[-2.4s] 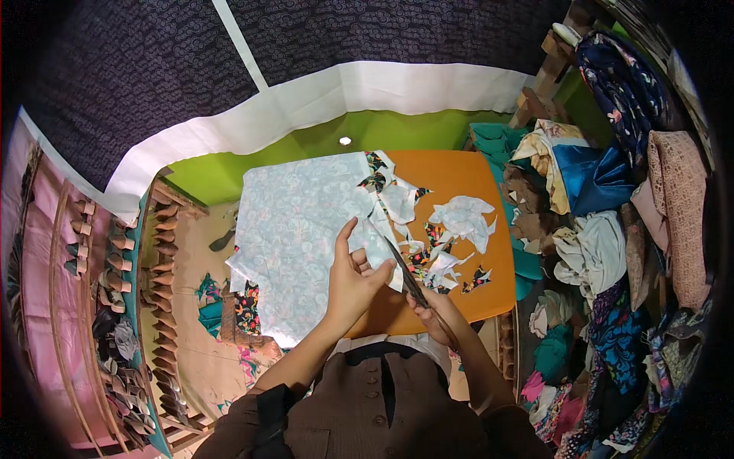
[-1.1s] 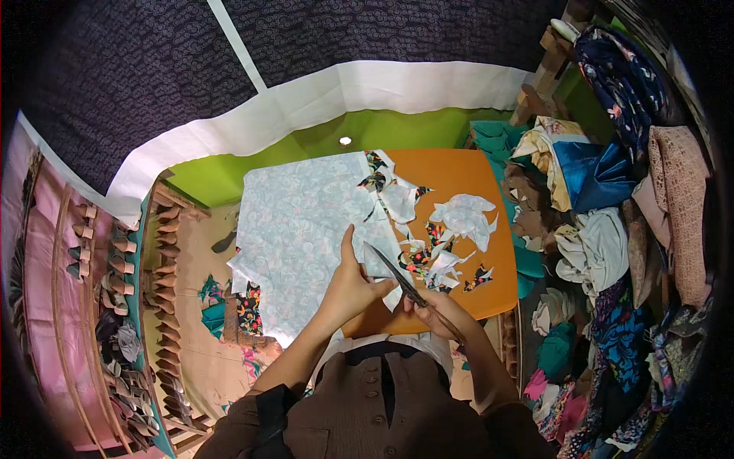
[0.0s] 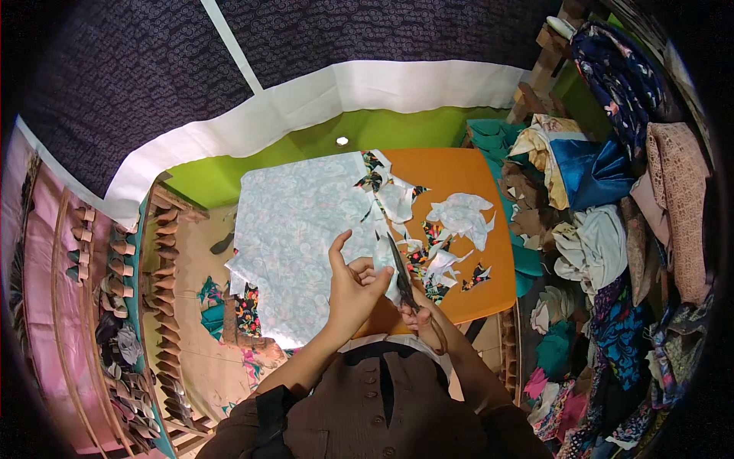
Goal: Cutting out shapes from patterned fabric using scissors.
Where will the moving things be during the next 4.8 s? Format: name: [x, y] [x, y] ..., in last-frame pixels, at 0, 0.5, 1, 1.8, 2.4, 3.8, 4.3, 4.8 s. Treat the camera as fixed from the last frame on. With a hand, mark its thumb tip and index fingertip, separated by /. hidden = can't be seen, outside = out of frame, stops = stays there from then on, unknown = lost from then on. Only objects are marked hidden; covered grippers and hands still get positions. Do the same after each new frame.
large metal scissors: [406, 291] [405, 292] [406, 289] [401, 287] [404, 288] [405, 275] [404, 274] [400, 266]
left hand: [389, 270]/[350, 234] [392, 269]/[354, 241] [394, 268]/[358, 238] [383, 257]/[381, 253] [389, 264]/[374, 278] [382, 255]/[382, 255] [385, 257]/[380, 261] [385, 261]/[382, 264]
right hand: [424, 304]/[397, 287] [416, 309]/[393, 298] [412, 305]/[394, 279] [401, 311]/[394, 289] [408, 308]/[394, 280] [409, 306]/[395, 277] [416, 304]/[391, 288] [410, 302]/[391, 282]

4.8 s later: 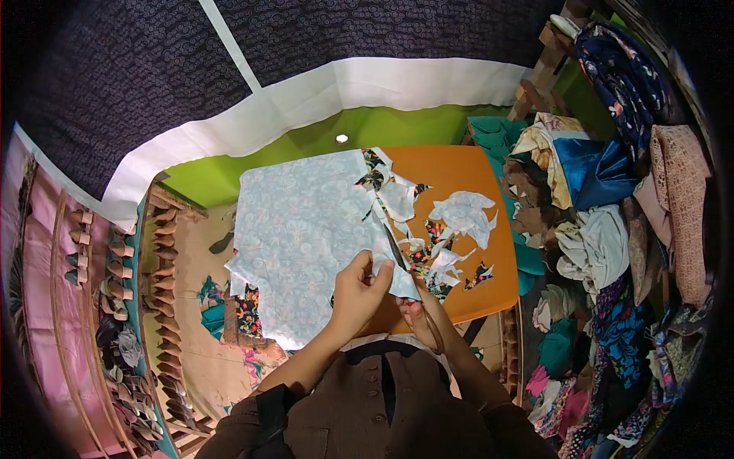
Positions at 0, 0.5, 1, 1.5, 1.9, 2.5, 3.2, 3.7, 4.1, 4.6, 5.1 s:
large metal scissors: [405, 267] [404, 270] [401, 267] [402, 271] [405, 273] [409, 273] [408, 250] [405, 246] [407, 247] stops
left hand: [389, 263]/[386, 266] [386, 258]/[376, 271] [388, 259]/[375, 276] [390, 267]/[371, 282] [390, 262]/[381, 271] [393, 263]/[384, 271] [390, 228]/[384, 242] [386, 225]/[375, 241] [378, 216]/[378, 223] [382, 222]/[380, 229] [381, 224]/[376, 229]
right hand: [415, 304]/[395, 284] [409, 308]/[398, 284] [416, 309]/[398, 287] [416, 308]/[397, 288] [416, 311]/[398, 291] [426, 307]/[406, 306] [417, 277]/[401, 267] [414, 274]/[400, 262] [416, 278]/[403, 265] [423, 275]/[408, 267] [426, 266]/[408, 271]

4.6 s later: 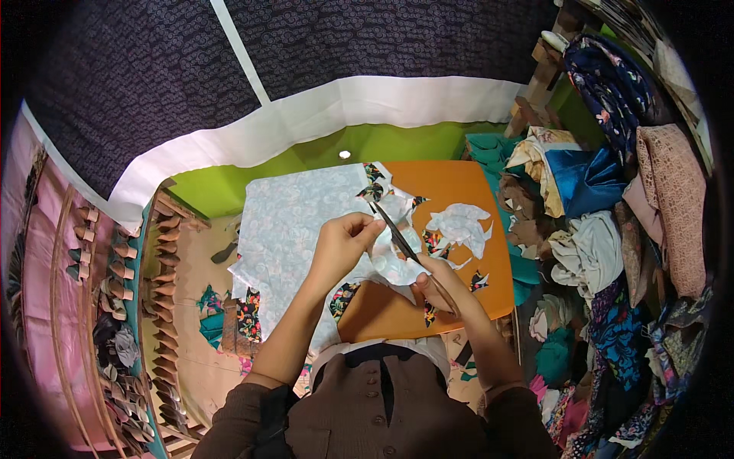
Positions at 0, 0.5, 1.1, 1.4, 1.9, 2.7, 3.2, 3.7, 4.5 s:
large metal scissors: [408, 251] [406, 252] [411, 255] [411, 259] [413, 263] [420, 262] [433, 274] [429, 280] [429, 280]
large patterned fabric sheet: [294, 234] [291, 235] [292, 234] [291, 236] [291, 235] [292, 239] [313, 248] stops
pale fabric cutout: hidden [393, 268] [394, 271] [392, 275] [391, 278] [395, 275] [398, 256] [424, 270] [464, 241]
left hand: [380, 225]/[378, 233] [379, 227]/[375, 232] [385, 234]/[378, 241] [385, 239]/[376, 246] [385, 244]/[375, 253] [385, 244]/[379, 255] [367, 223]/[387, 229] [407, 240]/[425, 251] [443, 231]/[445, 238]
right hand: [417, 274]/[405, 270] [420, 265]/[404, 274] [420, 275]/[403, 271] [415, 279]/[408, 278] [411, 280]/[412, 282] [413, 277]/[414, 274] [427, 284]/[432, 263] [445, 274]/[435, 266] [480, 251]/[479, 240]

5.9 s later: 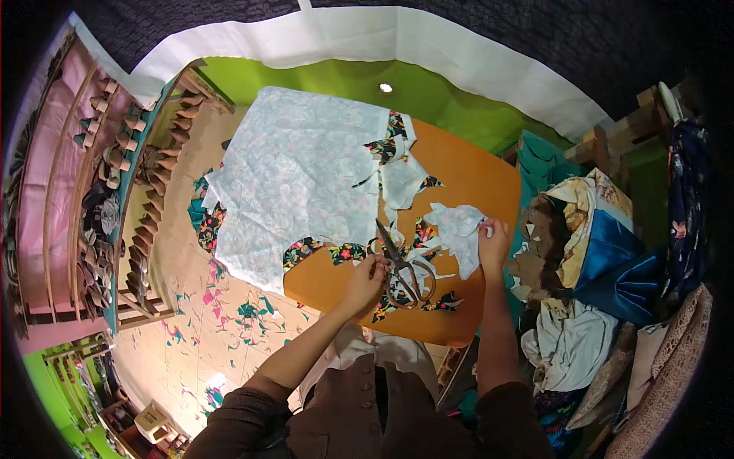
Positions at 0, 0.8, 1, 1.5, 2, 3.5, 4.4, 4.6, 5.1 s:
large patterned fabric sheet: [296, 184] [296, 184] [296, 184] [296, 184] [287, 182] [278, 204] [291, 218] [297, 215] [297, 209]
dark floral fabric scrap: [350, 252] [350, 252] [350, 252] [369, 247] [370, 251] stops
left hand: [381, 263]/[384, 262] [352, 249]/[349, 241] [358, 260]/[354, 253] [330, 265]/[327, 258] [290, 279]/[287, 253] [264, 303]/[269, 298] [304, 317]/[301, 290] [301, 302]/[329, 293] [322, 311]/[340, 305]
right hand: [485, 228]/[489, 224] [474, 243]/[474, 228] [435, 250]/[433, 236] [389, 253]/[398, 242] [380, 268]/[388, 256] [291, 282]/[289, 268] [365, 298]/[358, 275] [375, 306]/[366, 287] [390, 297]/[386, 284]

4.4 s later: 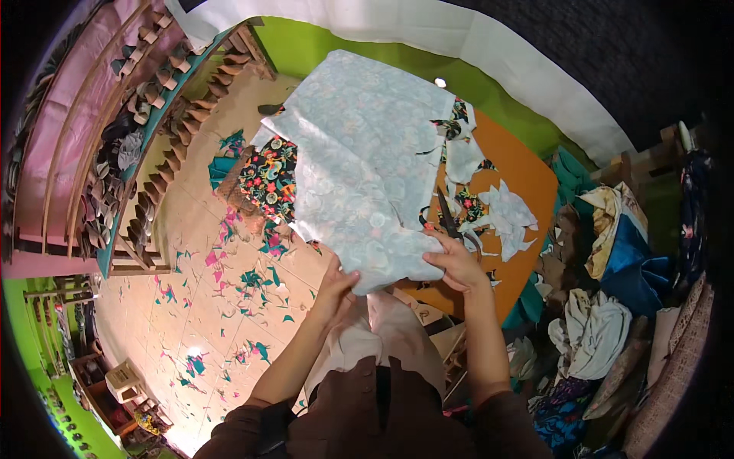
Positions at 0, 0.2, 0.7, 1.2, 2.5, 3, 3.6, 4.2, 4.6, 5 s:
large metal scissors: [453, 229] [453, 229] [453, 229] [453, 229] [453, 229] [453, 229] [453, 229] [452, 233] [461, 230] [391, 236]
large patterned fabric sheet: [365, 163] [367, 163] [360, 162] [363, 161] [364, 165] [364, 165] [361, 163] [357, 160] [354, 154] [358, 148]
left hand: [355, 270]/[351, 244] [349, 256]/[379, 252] [365, 271]/[381, 270] [361, 279]/[372, 274] [334, 252]/[299, 244] [356, 263]/[358, 266] [372, 249]/[374, 241] [359, 250]/[356, 245] [362, 248]/[359, 244] [362, 244]/[358, 244]
right hand: [422, 258]/[414, 236] [427, 271]/[417, 252] [434, 269]/[429, 257] [386, 248]/[383, 244] [405, 240]/[403, 234] [404, 247]/[402, 248] [407, 273]/[406, 271] [459, 256]/[470, 235] [464, 250]/[465, 239] [411, 252]/[397, 255]

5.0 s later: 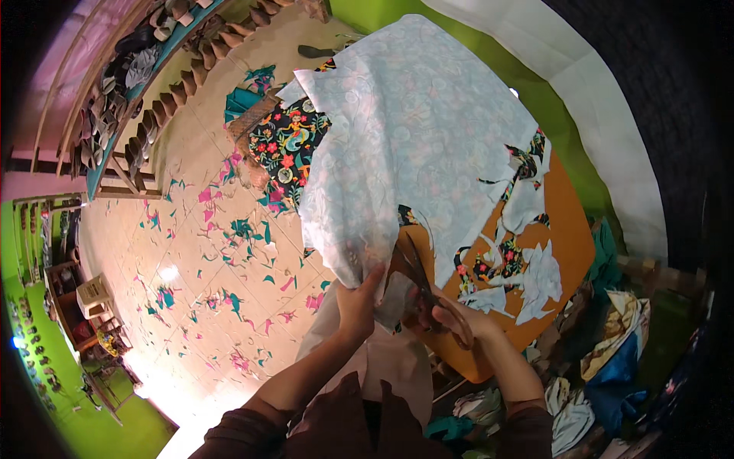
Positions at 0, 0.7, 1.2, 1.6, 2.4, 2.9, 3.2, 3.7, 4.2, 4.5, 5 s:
large metal scissors: [423, 287] [415, 273] [416, 275] [408, 273] [399, 269] [405, 264] [402, 253] [407, 245] stops
large patterned fabric sheet: [411, 143] [404, 149] [397, 152] [391, 153] [385, 153] [386, 154] [385, 155] [383, 153] [382, 150] [380, 152] [376, 151]
left hand: [380, 267]/[374, 260] [380, 266]/[377, 264] [382, 267]/[384, 267] [380, 268]/[383, 268] [382, 270]/[385, 271] [384, 271]/[385, 271] [387, 276]/[388, 274] [386, 278]/[386, 278] [358, 287]/[318, 277] [389, 256]/[367, 240] [376, 258]/[371, 249]
right hand: [437, 310]/[415, 290] [420, 282]/[408, 284] [426, 280]/[408, 285] [431, 288]/[401, 279] [427, 283]/[397, 280] [420, 263]/[399, 274] [424, 256]/[402, 264] [417, 251]/[414, 260] [426, 244]/[412, 262] [426, 248]/[408, 264] [406, 257]/[399, 254]

